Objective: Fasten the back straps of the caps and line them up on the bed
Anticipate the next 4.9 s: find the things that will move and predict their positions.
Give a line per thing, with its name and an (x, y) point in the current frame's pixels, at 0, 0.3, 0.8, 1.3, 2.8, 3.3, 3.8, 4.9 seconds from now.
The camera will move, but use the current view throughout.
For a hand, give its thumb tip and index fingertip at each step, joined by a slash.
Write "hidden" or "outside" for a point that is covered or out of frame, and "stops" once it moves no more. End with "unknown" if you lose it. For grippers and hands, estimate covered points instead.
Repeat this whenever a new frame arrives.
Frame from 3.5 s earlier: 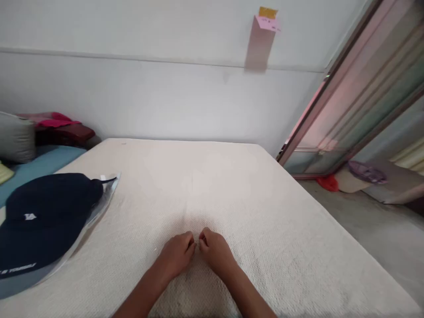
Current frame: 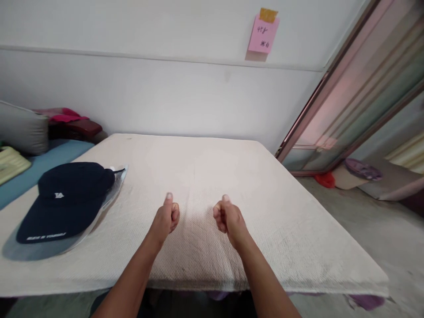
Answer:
navy baseball cap: (68, 198) (68, 198) (68, 198) (67, 198) (206, 203) (192, 236) (184, 240) (199, 248)
left hand: (172, 197)/(174, 219) (171, 213)/(174, 213) (110, 220)/(105, 218) (92, 222)/(93, 221) (206, 246)/(211, 230) (168, 199)/(178, 205) unknown
right hand: (223, 197)/(215, 216) (204, 228)/(198, 232) (186, 229)/(184, 236) (183, 227)/(182, 234) (229, 193)/(225, 189) (214, 227)/(209, 214) (215, 231)/(200, 224) (234, 195)/(228, 196)

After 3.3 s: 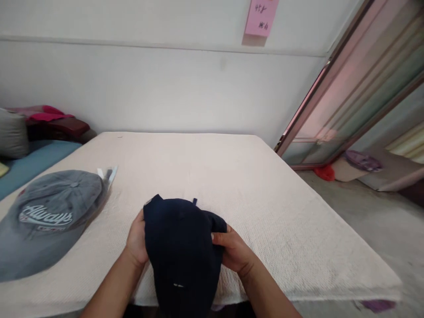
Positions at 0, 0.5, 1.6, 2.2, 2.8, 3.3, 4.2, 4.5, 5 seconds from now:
navy baseball cap: (183, 252) (168, 262) (190, 266) (193, 271) (193, 272) (194, 273) (195, 277) stops
right hand: (210, 239)/(204, 223) (211, 245)/(194, 235) (232, 199)/(225, 200) (219, 206)/(219, 211) (202, 217)/(203, 223) (204, 218)/(208, 222) (202, 229)/(206, 234) stops

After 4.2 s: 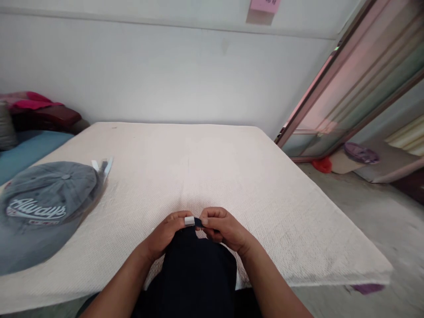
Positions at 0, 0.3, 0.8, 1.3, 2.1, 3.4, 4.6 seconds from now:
left hand: (191, 221)/(194, 226) (193, 221)/(195, 223) (196, 223)/(199, 230) (196, 225)/(197, 231) (197, 227)/(199, 227) (198, 231)/(199, 225) (193, 218)/(199, 226)

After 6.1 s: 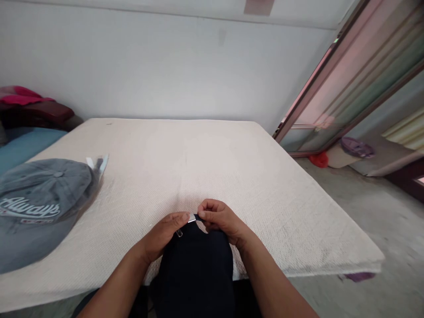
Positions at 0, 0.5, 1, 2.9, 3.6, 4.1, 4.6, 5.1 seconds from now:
navy baseball cap: (195, 269) (197, 269) (197, 269) (161, 202) (262, 136) (267, 152) (264, 153) (264, 153)
left hand: (189, 215)/(191, 229) (191, 215)/(191, 229) (193, 217)/(189, 230) (128, 188)/(131, 176) (173, 197)/(175, 192) (170, 199)/(172, 194) (159, 199)/(159, 196) (106, 215)/(99, 211)
right hand: (199, 213)/(202, 215) (199, 216)/(202, 218) (200, 218)/(203, 219) (215, 220)/(211, 216) (271, 161)/(278, 165) (290, 167)/(286, 168) (283, 178)/(287, 179) (200, 209)/(201, 205)

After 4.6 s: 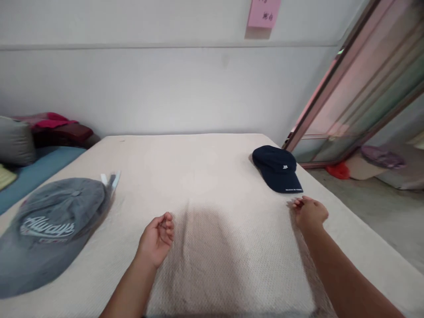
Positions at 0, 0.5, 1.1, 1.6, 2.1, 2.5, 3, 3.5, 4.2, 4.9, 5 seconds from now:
gray baseball cap with lettering: (52, 230) (52, 230) (52, 230) (48, 231) (49, 227) (50, 224) (113, 202) (192, 246) (193, 288) stops
left hand: (167, 219)/(167, 216) (115, 234)/(109, 231) (41, 293)/(30, 297) (45, 288)/(36, 290) unknown
right hand: (298, 196)/(303, 196) (209, 231)/(211, 227) (184, 232)/(185, 228) (180, 234)/(180, 231) (179, 237)/(178, 233) (179, 238)/(177, 233) (178, 230)/(175, 233) (214, 216)/(207, 208) (219, 226)/(211, 218) (224, 209)/(218, 209) (224, 208)/(217, 209)

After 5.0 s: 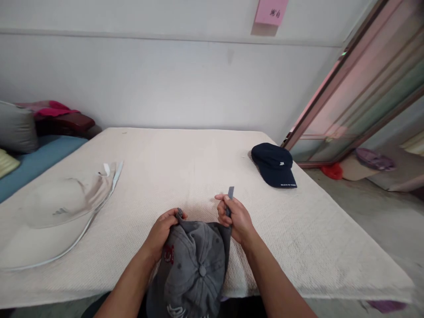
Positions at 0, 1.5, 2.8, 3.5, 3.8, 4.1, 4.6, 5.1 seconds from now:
gray baseball cap with lettering: (192, 267) (192, 276) (191, 278) (191, 279) (191, 279) (191, 280) (193, 281) (194, 283)
left hand: (181, 220)/(185, 217) (189, 219)/(190, 222) (189, 220)/(190, 224) (191, 226)/(193, 226) (191, 231)/(192, 229) (191, 230)/(193, 229) stops
right hand: (224, 196)/(217, 198) (204, 207)/(197, 212) (196, 218)/(198, 226) (193, 226)/(191, 222) (196, 222)/(197, 219) (198, 217)/(198, 216) (195, 227)/(197, 225) (198, 225)/(197, 220)

